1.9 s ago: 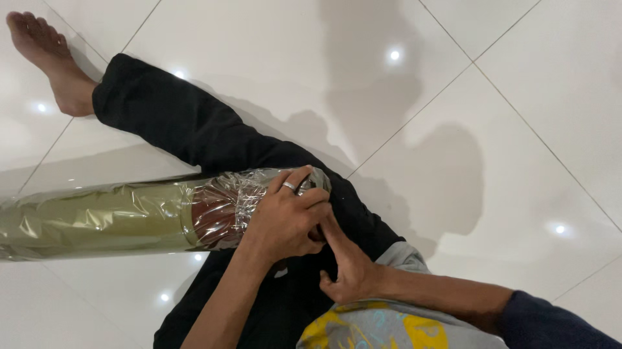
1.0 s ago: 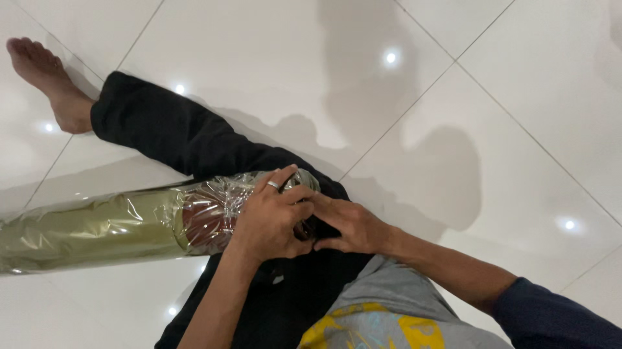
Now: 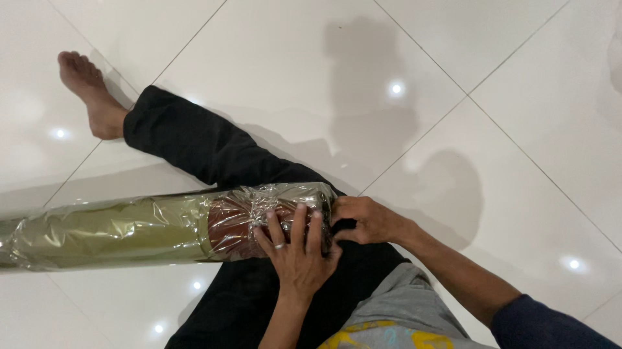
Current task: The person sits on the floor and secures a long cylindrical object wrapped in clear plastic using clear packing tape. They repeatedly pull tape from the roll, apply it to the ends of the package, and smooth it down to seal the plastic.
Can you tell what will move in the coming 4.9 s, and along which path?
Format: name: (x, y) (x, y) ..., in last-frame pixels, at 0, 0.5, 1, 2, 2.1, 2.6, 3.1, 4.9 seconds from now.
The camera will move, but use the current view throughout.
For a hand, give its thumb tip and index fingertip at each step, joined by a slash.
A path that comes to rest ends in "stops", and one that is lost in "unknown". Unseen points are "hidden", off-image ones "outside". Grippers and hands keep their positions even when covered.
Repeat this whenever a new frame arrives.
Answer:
long olive and maroon roll wrapped in clear plastic: (157, 230) (159, 228) (161, 227) (166, 230) (164, 230) (163, 231) (166, 229) (192, 211)
left hand: (330, 237)/(317, 214) (330, 230)/(321, 216) (332, 224)/(330, 210) (328, 250)/(344, 233) (324, 250)/(342, 233) (332, 248)/(351, 223) (339, 248)/(355, 219) (371, 242)/(348, 241)
right hand: (338, 239)/(332, 225) (351, 223)/(346, 205) (365, 204)/(369, 181) (353, 258)/(342, 231) (355, 258)/(343, 235) (358, 244)/(356, 243) (345, 238)/(357, 238) (364, 214)/(340, 171)

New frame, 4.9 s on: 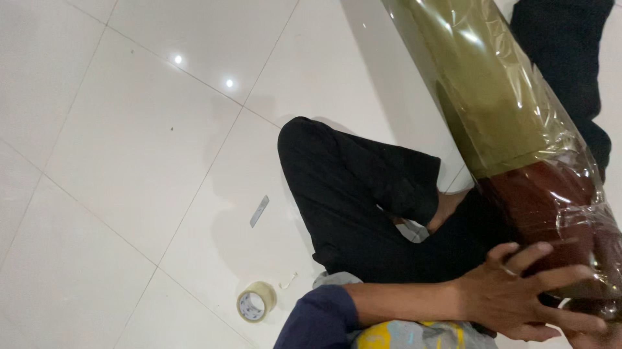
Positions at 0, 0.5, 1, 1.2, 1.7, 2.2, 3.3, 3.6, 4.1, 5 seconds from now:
long olive and maroon roll wrapped in clear plastic: (501, 111) (499, 110) (498, 108) (494, 97) (494, 97) (494, 97) (494, 97) (494, 97) (493, 89) (594, 86)
roll of clear packing tape: (257, 302) (257, 302) (265, 277) (398, 316) outside outside outside outside outside (542, 291)
left hand: (562, 331)/(582, 315) (255, 294)/(220, 289) (280, 297)/(253, 260) (371, 335)/(397, 273) outside outside outside outside (598, 228)/(617, 212) (603, 252)/outside

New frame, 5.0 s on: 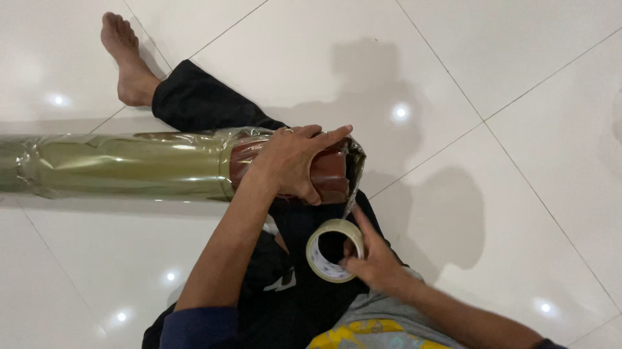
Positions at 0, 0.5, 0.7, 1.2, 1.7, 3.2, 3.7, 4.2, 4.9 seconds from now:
long olive and maroon roll wrapped in clear plastic: (180, 167) (174, 189) (172, 192) (163, 201) stops
roll of clear packing tape: (335, 251) (288, 258) (286, 254) (282, 244) (290, 229) (278, 231) (240, 249) (267, 323) (364, 273)
metal cutter blade: outside outside outside outside outside (331, 229) (318, 235) (356, 219) (424, 191)
left hand: (310, 208)/(345, 133) (325, 226)/(327, 188) (313, 244)/(291, 212) (293, 272)/(280, 260) (313, 231)/(284, 220) (304, 230)/(298, 229) (265, 251)/(260, 248) (268, 315)/(273, 316) (349, 268)/(349, 268)
right hand: (345, 262)/(347, 206) (280, 261)/(291, 233) (289, 257)/(289, 235) (318, 268)/(303, 245) outside/(299, 348) (347, 249)/(346, 244) (334, 247)/(330, 243) (340, 239)/(333, 230) (399, 265)/(393, 238)

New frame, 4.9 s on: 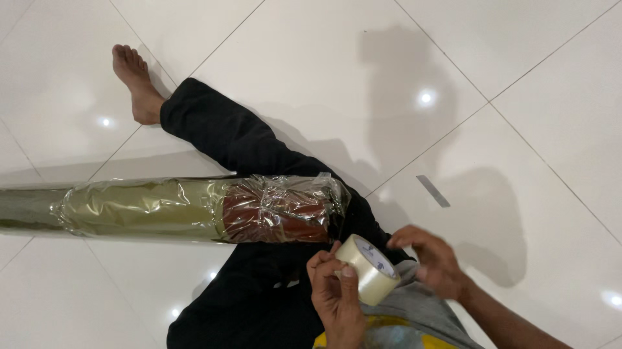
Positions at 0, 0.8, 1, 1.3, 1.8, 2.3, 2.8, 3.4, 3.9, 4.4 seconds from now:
long olive and maroon roll wrapped in clear plastic: (175, 209) (175, 209) (175, 209) (171, 212) (171, 220) (180, 226) (189, 195) (246, 157) (310, 146) (358, 35)
roll of clear packing tape: (366, 269) (437, 218) (437, 218) (409, 204) (375, 198) (383, 228) (397, 188) (468, 121) (557, 107) (599, 97)
left hand: (351, 265)/(352, 265) (237, 241)/(238, 244) (241, 232)/(243, 233) (251, 220)/(226, 231) (306, 253)/(290, 259) (310, 289)/(295, 285) (331, 251)/(312, 266) (350, 221)/(339, 200) (433, 184)/(459, 181) (473, 150)/(528, 122)
right hand: (406, 260)/(398, 233) (441, 237)/(444, 208) (442, 238)/(443, 210) (418, 221)/(416, 201) (390, 203)/(374, 186) (402, 236)/(346, 207) (429, 192)/(339, 184) (484, 120)/(387, 134) (589, 124)/(490, 86) (609, 129)/(536, 35)

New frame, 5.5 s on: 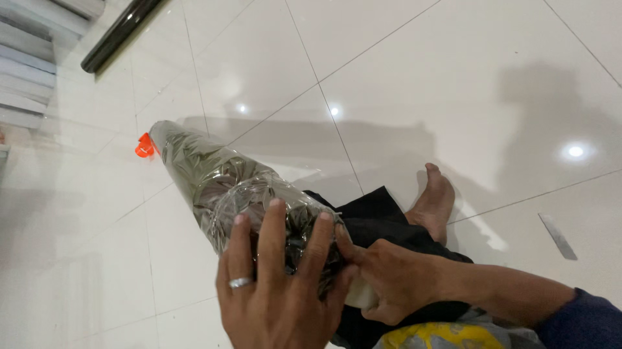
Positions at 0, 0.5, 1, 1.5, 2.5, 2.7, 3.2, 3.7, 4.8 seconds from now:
long olive and maroon roll wrapped in clear plastic: (228, 189) (235, 200) (232, 201) (229, 217) (254, 257) stops
roll of clear packing tape: (362, 291) (359, 284) hidden hidden (381, 281) (414, 281) (397, 298) (427, 305) (435, 295)
metal cutter blade: (558, 237) (558, 237) (558, 237) (558, 237) (558, 237) (564, 219) (574, 189) (480, 166) (391, 278)
left hand: (343, 271)/(312, 226) (305, 283)/(292, 261) (339, 320)/(264, 284) (316, 333)/(268, 325) (372, 280)/(367, 266) (387, 287)/(386, 288) (404, 283)/(381, 275) (409, 285)/(407, 267) (430, 290)/(426, 282)
right hand: (367, 307)/(339, 221) (355, 308)/(336, 218) (349, 324)/(327, 295) (354, 325)/(340, 310) (401, 308)/(363, 226) (474, 243)/(441, 189) (575, 211)/(587, 193) (506, 181)/(512, 176) (457, 270)/(432, 264)

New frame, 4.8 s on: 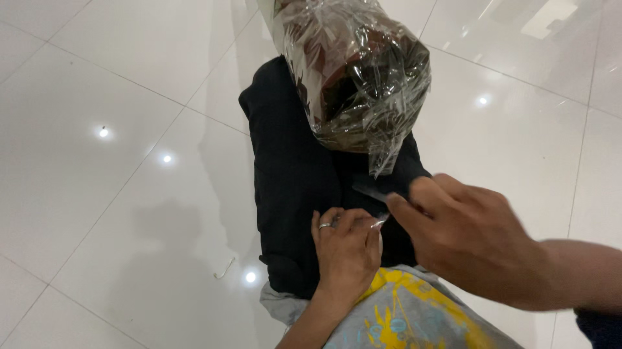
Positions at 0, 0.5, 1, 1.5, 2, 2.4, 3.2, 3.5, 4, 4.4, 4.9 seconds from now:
long olive and maroon roll wrapped in clear plastic: (348, 53) (348, 53) (348, 53) (348, 53) (348, 53) (315, 10) (336, 45) stops
roll of clear packing tape: (375, 236) (397, 214) (370, 198) (376, 223) (372, 235) (375, 214) (348, 188) (356, 190) (354, 188) (357, 189) (353, 193)
metal cutter blade: (371, 192) (452, 218) (446, 224) (460, 223) (460, 223) (460, 223) (452, 226) (450, 226) (450, 222) (354, 194) (347, 159)
left hand: (377, 229)/(377, 223) (408, 199)/(411, 197) (375, 187)/(378, 188) (382, 204)/(388, 193) outside (297, 3)/outside (348, 167)/(352, 155) (349, 177)/(351, 159) (355, 172)/(356, 165) (352, 176)/(353, 172) (360, 180)/(361, 177)
right hand: (434, 221)/(421, 203) (459, 210)/(459, 210) (452, 222)/(459, 214) (365, 251)/(367, 223) (367, 250)/(381, 241) (360, 240)/(378, 221) (416, 191)/(430, 155) (453, 225)/(453, 212) (456, 218)/(456, 212) (396, 212)/(388, 205) (375, 182)/(367, 173)

